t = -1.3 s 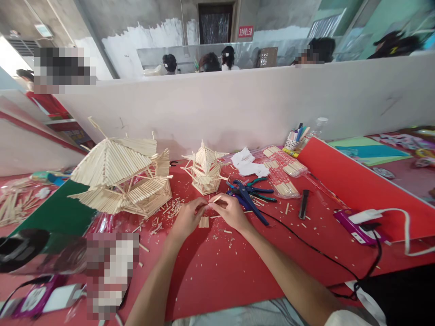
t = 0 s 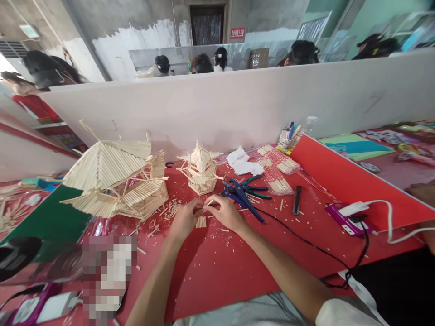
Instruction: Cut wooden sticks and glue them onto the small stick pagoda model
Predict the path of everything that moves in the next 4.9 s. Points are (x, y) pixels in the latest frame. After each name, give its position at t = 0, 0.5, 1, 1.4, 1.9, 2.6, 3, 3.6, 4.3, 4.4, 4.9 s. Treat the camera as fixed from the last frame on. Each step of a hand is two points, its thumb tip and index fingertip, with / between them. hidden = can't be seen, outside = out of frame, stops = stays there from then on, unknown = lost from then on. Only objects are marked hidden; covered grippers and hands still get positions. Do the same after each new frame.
dark blue cutting pliers: (244, 198) (241, 197) (239, 196) (237, 194) (222, 211) (217, 186) (223, 189) (213, 193) stops
thin wooden stick: (205, 205) (201, 199) (195, 199) (195, 201) (191, 198) (190, 197) (196, 198) (205, 201) stops
left hand: (202, 210)/(207, 207) (200, 208)/(199, 209) (200, 209)/(194, 209) (200, 210)/(194, 208) (194, 208)/(191, 210) (193, 208)/(191, 211) (203, 211)/(198, 211) (211, 218)/(202, 209) stops
right hand: (205, 206)/(204, 206) (222, 193)/(220, 186) unknown

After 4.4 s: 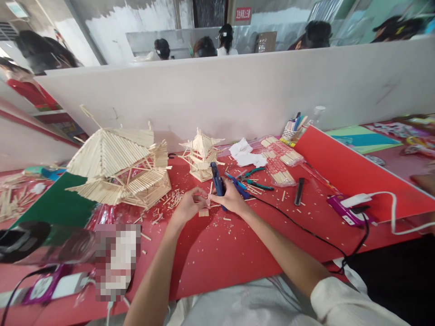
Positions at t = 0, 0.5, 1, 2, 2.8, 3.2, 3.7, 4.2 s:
dark blue cutting pliers: (218, 182) (217, 183) (218, 182) (224, 183) (218, 192) (212, 193) (210, 193) (209, 195)
thin wooden stick: (211, 190) (210, 190) (210, 190) (206, 190) (200, 188) stops
left hand: (212, 204)/(207, 197) (212, 205)/(205, 198) (213, 204)/(206, 195) (212, 202)/(205, 200) (207, 198)/(200, 196) (205, 198)/(192, 190) stops
right hand: (209, 195)/(215, 189) (209, 196)/(215, 190) (209, 196)/(214, 190) (215, 195)/(216, 183) (219, 202)/(216, 199) (215, 203)/(215, 202) (213, 203)/(216, 203) (214, 204)/(217, 205)

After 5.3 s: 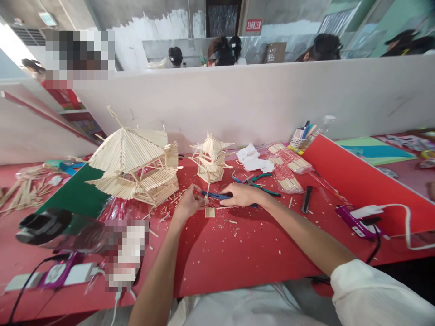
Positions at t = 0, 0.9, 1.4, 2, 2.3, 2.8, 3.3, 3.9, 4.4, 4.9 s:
dark blue cutting pliers: (217, 197) (212, 196) (209, 196) (217, 195) (222, 194) (231, 200) (225, 202) (222, 201) (225, 199) (250, 178)
left hand: (211, 201)/(200, 192) (203, 200)/(200, 191) (200, 199)/(200, 190) (200, 207)/(200, 207) (204, 210)/(202, 211) (207, 202)/(216, 193) (206, 202)/(214, 194) (203, 201)/(211, 194) (205, 201)/(212, 195) (201, 208)/(202, 204)
right hand: (222, 204)/(226, 206) (216, 204)/(225, 206) (212, 200)/(222, 207) (218, 199)/(213, 197) (218, 200)/(212, 196) (220, 205)/(216, 204) (217, 206)/(223, 203) (215, 204)/(222, 203) (216, 203)/(226, 202) (242, 183)/(250, 177)

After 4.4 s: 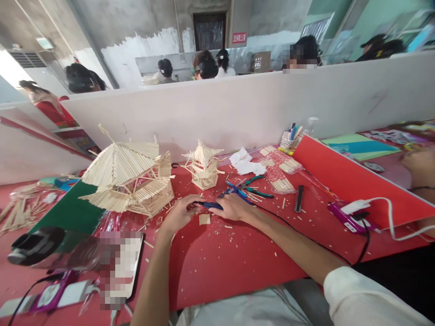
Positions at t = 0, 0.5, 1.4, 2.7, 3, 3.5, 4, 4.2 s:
dark blue cutting pliers: (211, 206) (237, 183) (248, 193) stops
left hand: (199, 208)/(205, 202) (196, 215)/(198, 212) (194, 217)/(203, 217) (201, 224)/(206, 215) stops
right hand: (211, 209)/(220, 208) (235, 187)/(243, 181) (230, 195)/(225, 191) (209, 224)/(204, 214) stops

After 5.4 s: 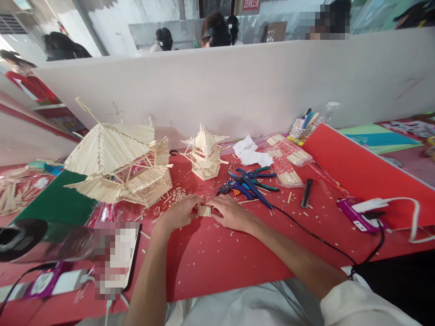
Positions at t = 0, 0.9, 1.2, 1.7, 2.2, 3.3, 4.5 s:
left hand: (195, 214)/(205, 206) (193, 215)/(200, 199) (195, 216)/(201, 203) (196, 217)/(200, 207) (194, 209)/(196, 204) (186, 207)/(190, 202) (216, 202)/(221, 195)
right hand: (213, 215)/(205, 207) (211, 217)/(205, 206) (211, 217)/(205, 207) (210, 218)/(205, 207) (210, 217)/(205, 206) (214, 208)/(209, 202) (218, 193)/(217, 196)

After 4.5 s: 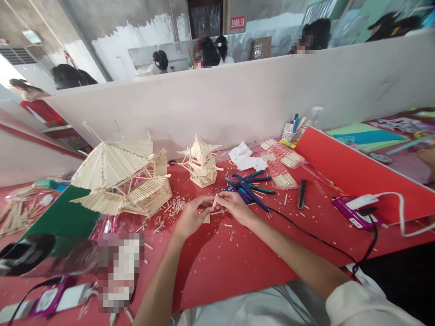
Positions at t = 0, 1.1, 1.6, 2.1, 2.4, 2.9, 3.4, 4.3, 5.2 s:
left hand: (214, 209)/(218, 201) (209, 209)/(214, 211) (206, 208)/(208, 210) (192, 199)/(194, 195) (210, 207)/(214, 204) (209, 207)/(215, 207) (213, 207)/(214, 202) (209, 208)/(213, 205) (209, 208)/(213, 204)

